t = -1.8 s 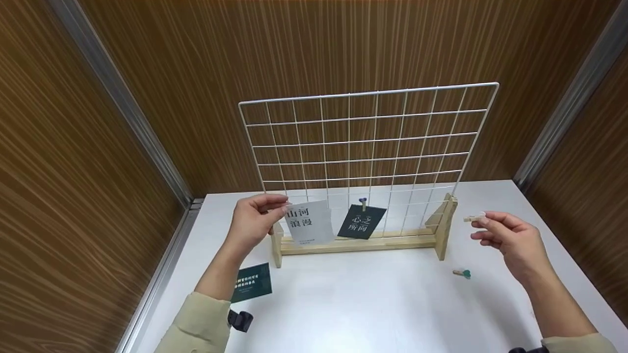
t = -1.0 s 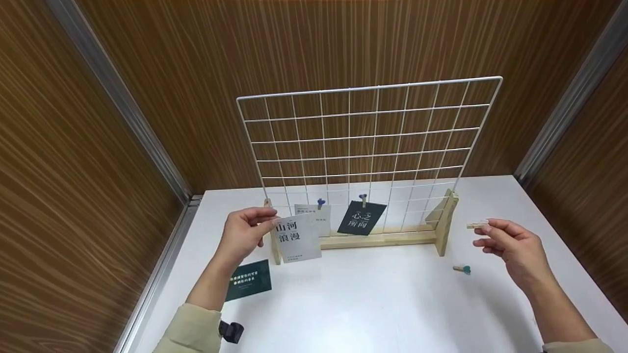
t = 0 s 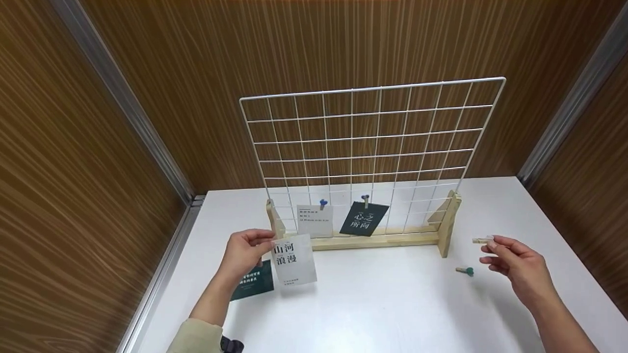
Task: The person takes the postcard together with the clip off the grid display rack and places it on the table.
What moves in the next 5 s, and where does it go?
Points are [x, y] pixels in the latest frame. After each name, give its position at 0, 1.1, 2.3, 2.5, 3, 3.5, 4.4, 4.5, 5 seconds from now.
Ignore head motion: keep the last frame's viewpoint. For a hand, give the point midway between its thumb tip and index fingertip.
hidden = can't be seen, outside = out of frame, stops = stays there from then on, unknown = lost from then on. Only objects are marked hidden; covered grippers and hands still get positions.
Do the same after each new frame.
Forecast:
white postcard with large black characters: [294, 260] [295, 278] [296, 284] [297, 285] [297, 287] stops
wooden clip with white ornament: [482, 240] [482, 256] [484, 263] [486, 263] [487, 265] [482, 261] [480, 269] stops
left hand: [280, 235] [281, 252] [282, 258] [282, 258] [282, 260] stops
right hand: [493, 237] [492, 253] [495, 260] [495, 261] [496, 262] [491, 260] [486, 267] stops

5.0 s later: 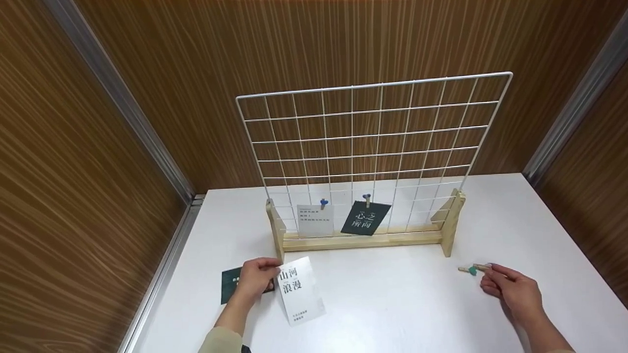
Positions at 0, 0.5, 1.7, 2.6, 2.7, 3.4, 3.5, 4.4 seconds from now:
left hand: [286, 263] [286, 263] [285, 261] [284, 260] [283, 260] [281, 247] [283, 243] [295, 214]
right hand: [494, 268] [494, 267] [493, 268] [494, 267] [494, 267] [496, 265] [497, 264] [469, 222]

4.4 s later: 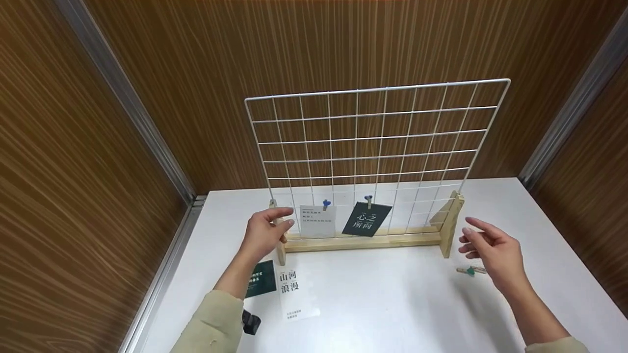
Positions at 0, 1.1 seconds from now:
left hand: [299, 214] [313, 207]
right hand: [468, 223] [374, 210]

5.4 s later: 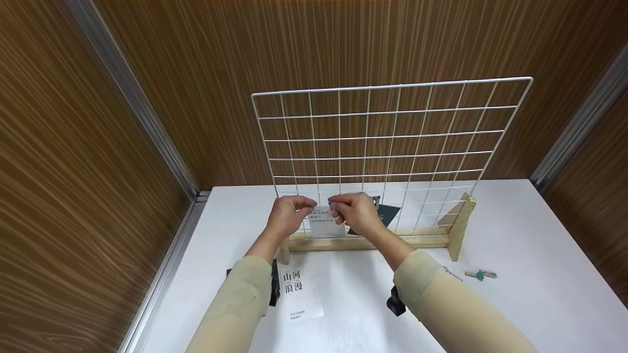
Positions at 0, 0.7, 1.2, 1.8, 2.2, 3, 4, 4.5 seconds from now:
white postcard with lines of small text: [326, 222] [326, 222] [326, 221] [328, 219] [329, 219] [330, 218] [332, 235] [334, 248]
wooden clip with blue ornament: [333, 206] [332, 205] [331, 204] [333, 205] [341, 211] [359, 217] [410, 230] [428, 233]
left hand: [320, 205] [320, 205] [320, 204] [320, 203] [320, 204] [320, 202] [321, 215] [323, 223]
right hand: [336, 200] [336, 200] [334, 197] [338, 198] [347, 206] [367, 214] [418, 224] [436, 229]

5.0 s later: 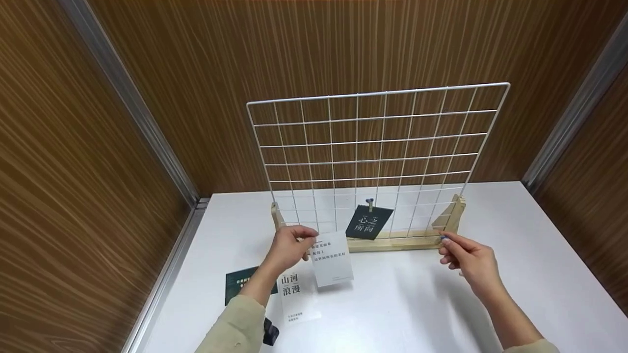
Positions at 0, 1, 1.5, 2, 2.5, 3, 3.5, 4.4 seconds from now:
white postcard with lines of small text: [331, 259] [334, 270] [334, 274] [333, 275] [333, 277] [335, 280] [337, 283] [340, 286]
wooden clip with blue ornament: [441, 239] [478, 252] [483, 255] [488, 259] [495, 259] [502, 265] [499, 261] [494, 268]
left hand: [322, 234] [326, 245] [327, 249] [326, 250] [324, 251] [326, 252] [328, 254] [330, 256]
right hand: [447, 234] [483, 246] [489, 251] [492, 253] [500, 256] [509, 262] [503, 258] [503, 267]

